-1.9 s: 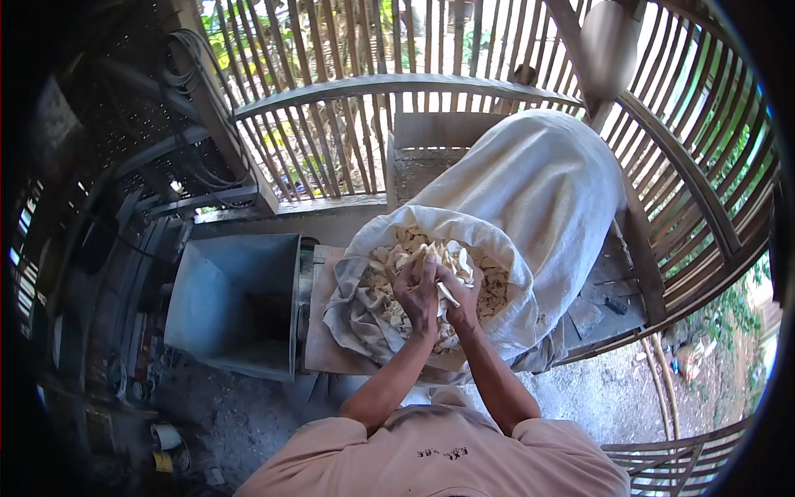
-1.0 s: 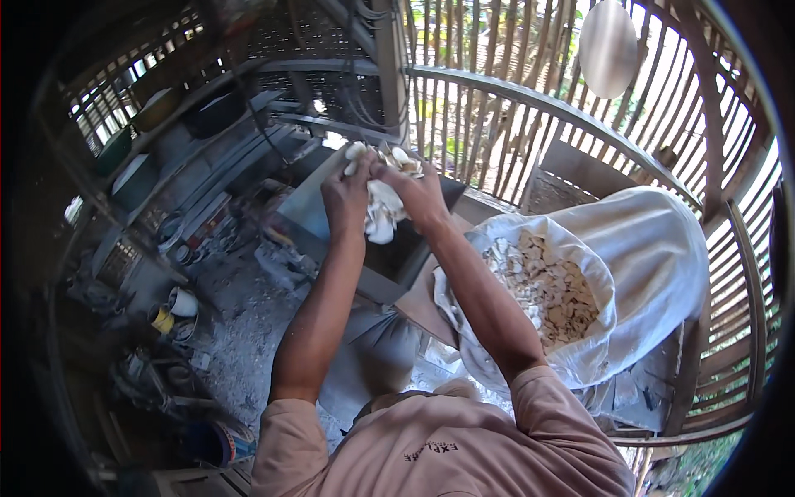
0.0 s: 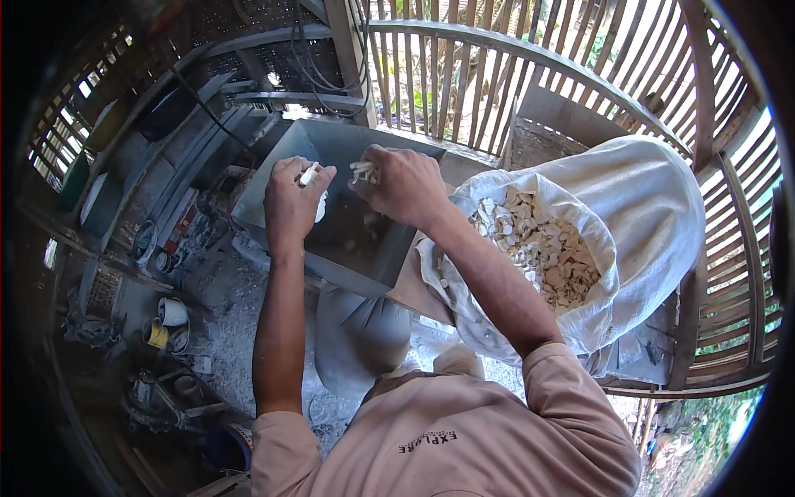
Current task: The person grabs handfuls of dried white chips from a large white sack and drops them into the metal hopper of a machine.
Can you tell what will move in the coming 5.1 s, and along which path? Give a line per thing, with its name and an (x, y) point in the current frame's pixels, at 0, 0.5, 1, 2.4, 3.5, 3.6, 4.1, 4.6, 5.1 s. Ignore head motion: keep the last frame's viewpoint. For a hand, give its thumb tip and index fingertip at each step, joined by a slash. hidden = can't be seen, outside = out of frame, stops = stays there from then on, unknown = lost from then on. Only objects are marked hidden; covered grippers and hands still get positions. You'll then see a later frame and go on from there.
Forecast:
handful of dried white chips: (338, 178) (308, 184) hidden hidden hidden hidden hidden hidden hidden
handful of dried white chips: hidden hidden hidden (531, 237) (548, 226) (558, 224) (516, 124) (323, 157) (333, 167)
left hand: (330, 169)/(313, 170) (328, 181)/(307, 183) (310, 170)/(303, 160) (526, 208)/(521, 198) (535, 209)/(533, 204) (543, 203)/(541, 197) (476, 102)/(480, 95) (303, 138)/(307, 146) (326, 161)/(313, 164)
right hand: (363, 185)/(372, 166) (446, 204)/(445, 190) (457, 277)/(456, 267) (514, 244)/(557, 232) (532, 239)/(558, 208) (539, 233)/(566, 202) (490, 136)/(510, 98) (314, 190)/(333, 143) (340, 188)/(348, 151)

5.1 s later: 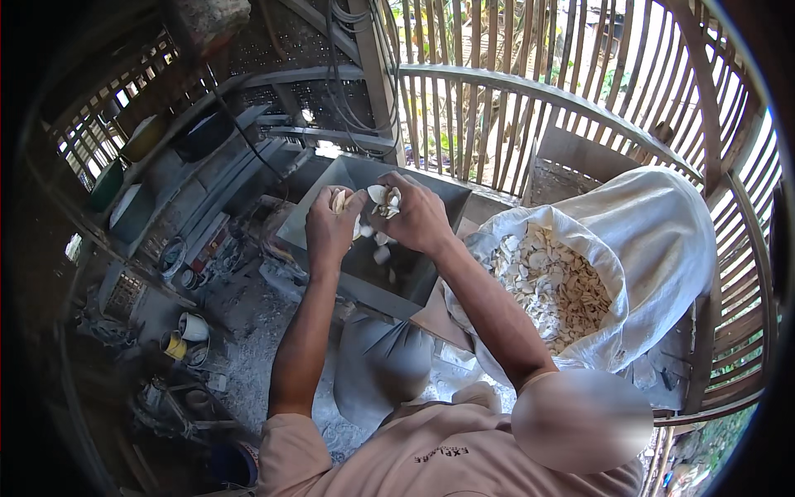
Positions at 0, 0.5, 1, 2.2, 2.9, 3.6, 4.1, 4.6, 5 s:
handful of dried white chips: (366, 203) (365, 211) (363, 218) hidden hidden hidden hidden hidden hidden
left hand: (360, 197)/(348, 199) (352, 207)/(346, 200) (348, 209)/(344, 211) (383, 210)/(386, 197) (361, 214)/(355, 204) (360, 219)/(354, 210) (542, 302)/(530, 268) (544, 293)/(516, 257) (551, 299)/(504, 273)
right hand: (372, 221)/(379, 189) (382, 216)/(382, 192) (379, 223)/(380, 199) (530, 310)/(550, 291) (520, 305)/(538, 288) (522, 308)/(538, 290) (528, 310)/(568, 283) (541, 254)/(555, 246) (526, 251)/(534, 249)

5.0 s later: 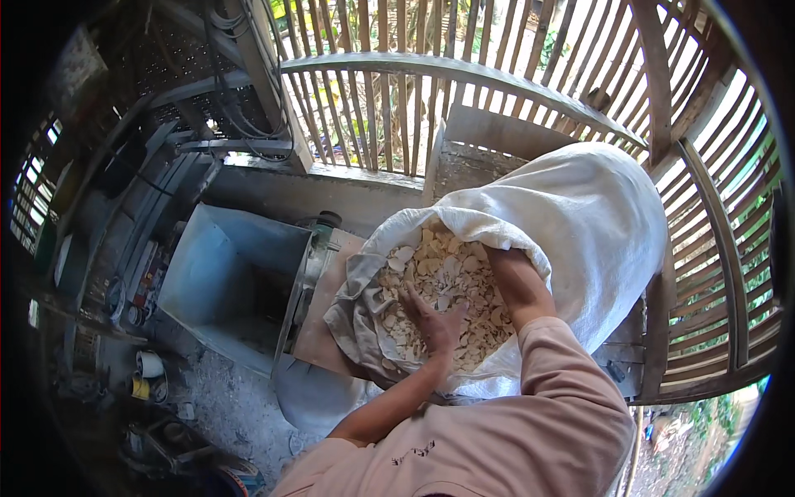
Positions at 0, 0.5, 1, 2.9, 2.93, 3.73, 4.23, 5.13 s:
handful of dried white chips: hidden (437, 299) (444, 292) (226, 262) (227, 263) hidden hidden hidden
left hand: (465, 304)/(406, 283) (473, 320)/(406, 290) (434, 285)/(408, 274) (212, 260)/(206, 254) (213, 261)/(206, 255) (217, 273)/(210, 257) (443, 339)/(424, 301) (421, 270)/(419, 256)
right hand: (429, 256)/(445, 246) (431, 280)/(439, 263) (433, 289)/(443, 256) (241, 263)/(230, 241) (243, 263)/(232, 242) (268, 283)/(285, 230) (462, 369)/(496, 304) (424, 316)/(458, 264)

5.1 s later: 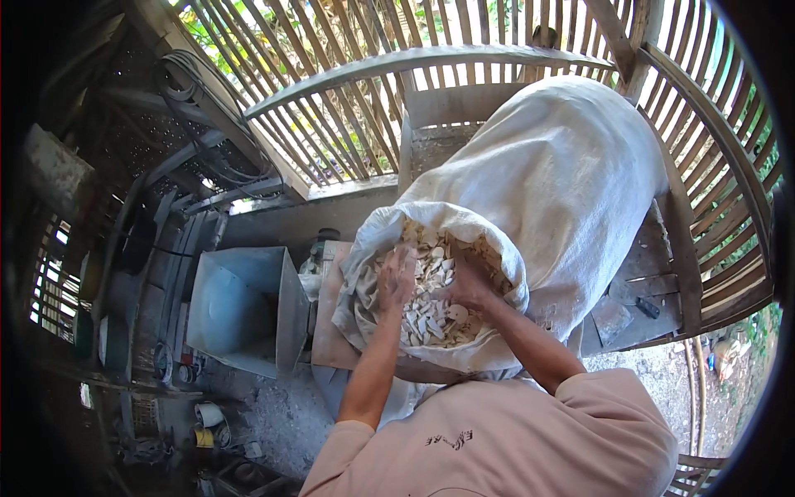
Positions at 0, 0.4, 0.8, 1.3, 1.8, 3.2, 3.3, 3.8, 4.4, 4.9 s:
handful of dried white chips: (430, 271) (423, 255) (411, 246) (301, 219) (221, 291) (227, 306) (229, 310) hidden hidden hidden
left hand: (413, 260)/(409, 248) (402, 251)/(399, 242) (394, 253)/(384, 237) (266, 232)/(251, 212) (201, 292)/(196, 285) (223, 306)/(216, 292) (227, 304)/(218, 294) (200, 312)/(195, 305) (463, 330)/(411, 295) (467, 292)/(398, 274)
right hand: (427, 303)/(449, 245) (412, 268)/(425, 240) (407, 264)/(414, 232) (288, 242)/(293, 192) (223, 305)/(215, 277) (248, 316)/(236, 296) (247, 327)/(237, 297) (346, 265)/(350, 246) (425, 211)/(428, 196) (415, 254)/(425, 246)

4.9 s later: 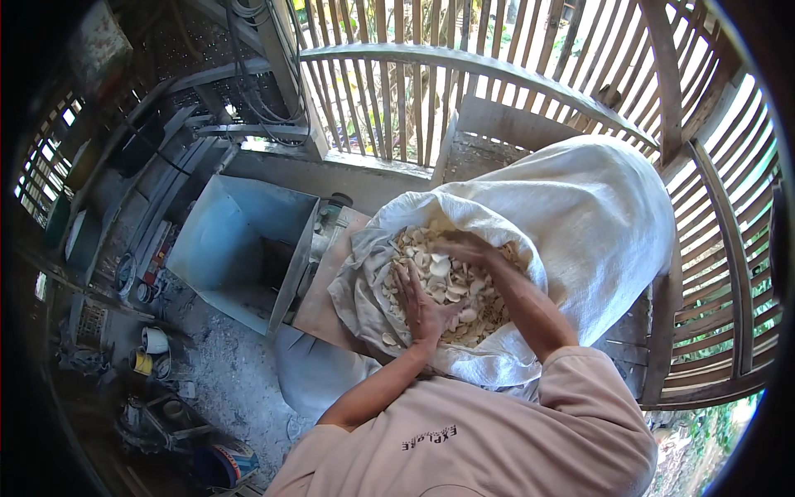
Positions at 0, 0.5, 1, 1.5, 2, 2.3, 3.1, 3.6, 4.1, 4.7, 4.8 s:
handful of dried white chips: (440, 273) (447, 272) (447, 250) (269, 174) (246, 215) (246, 219) (231, 223) (241, 227) hidden hidden hidden
left hand: (466, 302)/(409, 262) (468, 283)/(429, 251) (475, 270)/(437, 227) (304, 186)/(243, 145) (257, 239)/(227, 203) (260, 247)/(236, 217) (242, 236)/(230, 226) (246, 242)/(237, 230) (250, 246)/(237, 236) (448, 346)/(436, 285) (450, 343)/(431, 278)
right hand: (430, 249)/(437, 244) (439, 256)/(435, 246) (454, 231)/(454, 218) (267, 148)/(263, 151) (242, 210)/(246, 191) (252, 210)/(252, 190) (235, 210)/(240, 193) (255, 214)/(245, 200) (349, 213)/(353, 198) (469, 359)/(497, 292) (465, 352)/(493, 290)

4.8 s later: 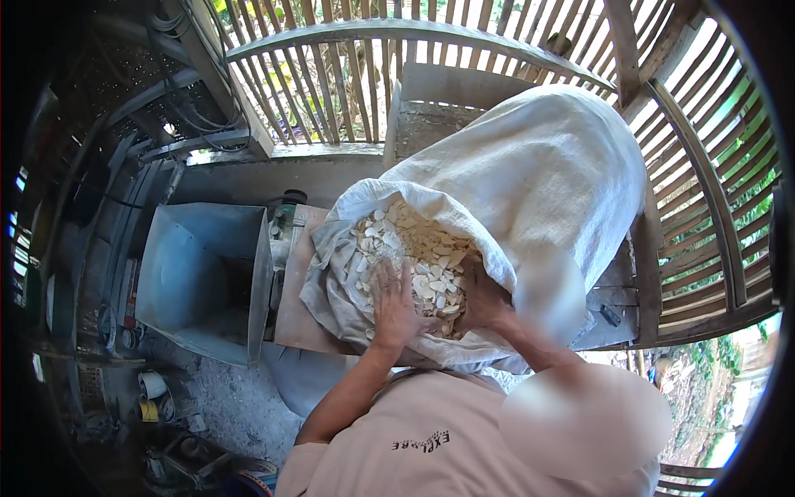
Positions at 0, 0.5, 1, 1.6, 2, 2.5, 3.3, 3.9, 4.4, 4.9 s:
handful of dried white chips: hidden (403, 250) (397, 237) (347, 188) (182, 234) (192, 253) (198, 281) hidden hidden hidden
left hand: (435, 320)/(402, 259) (425, 267)/(381, 238) (387, 243)/(380, 231) (325, 197)/(311, 177) (144, 237)/(152, 225) (188, 259)/(185, 250) (201, 276)/(195, 262) (312, 291)/(310, 264) (412, 250)/(391, 223) (411, 259)/(385, 229)
right hand: (453, 326)/(468, 258) (405, 276)/(419, 223) (406, 234)/(397, 222) (355, 177)/(343, 149) (165, 220)/(166, 209) (201, 262)/(198, 233) (210, 287)/(205, 248) (463, 191)/(471, 175) (488, 159)/(500, 148) (490, 163)/(505, 151)

